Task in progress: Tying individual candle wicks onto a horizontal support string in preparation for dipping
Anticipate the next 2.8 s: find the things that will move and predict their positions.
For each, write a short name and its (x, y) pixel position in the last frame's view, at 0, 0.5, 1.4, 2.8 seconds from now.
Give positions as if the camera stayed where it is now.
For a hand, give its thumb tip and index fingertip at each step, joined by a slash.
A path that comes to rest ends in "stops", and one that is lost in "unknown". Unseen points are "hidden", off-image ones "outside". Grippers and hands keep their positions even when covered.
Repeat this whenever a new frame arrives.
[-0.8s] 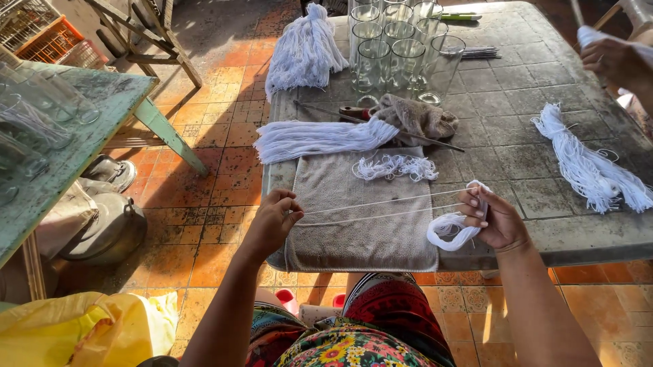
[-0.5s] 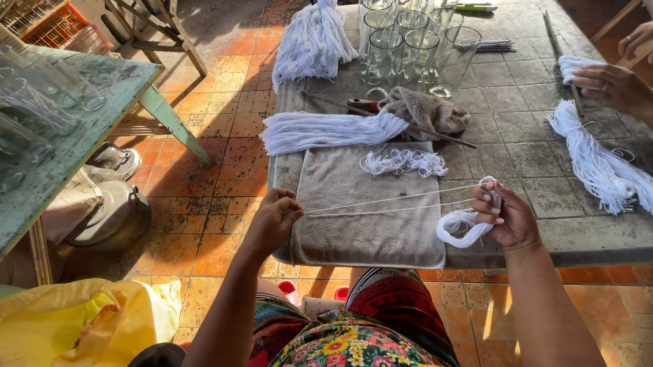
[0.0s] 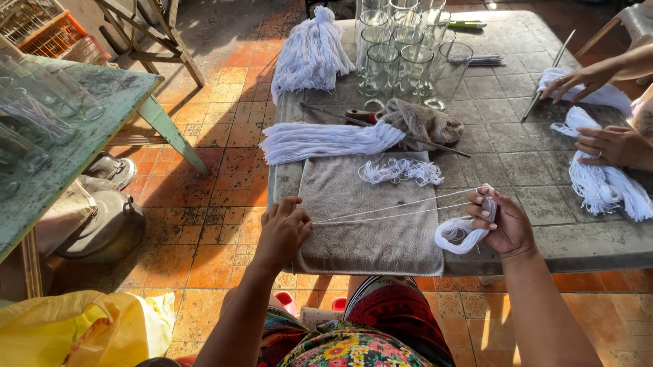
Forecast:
bundle of white wicks: (466, 228) (470, 218) (450, 229) (450, 228)
single white string: (393, 211) (357, 209) (372, 200) (337, 208)
left hand: (310, 225)/(306, 222) (290, 193)/(285, 193) (361, 207)/(367, 202) (403, 206)/(407, 203)
right hand: (493, 193)/(489, 194) (427, 201)/(426, 199) (405, 191)/(406, 192) (391, 204)/(388, 208)

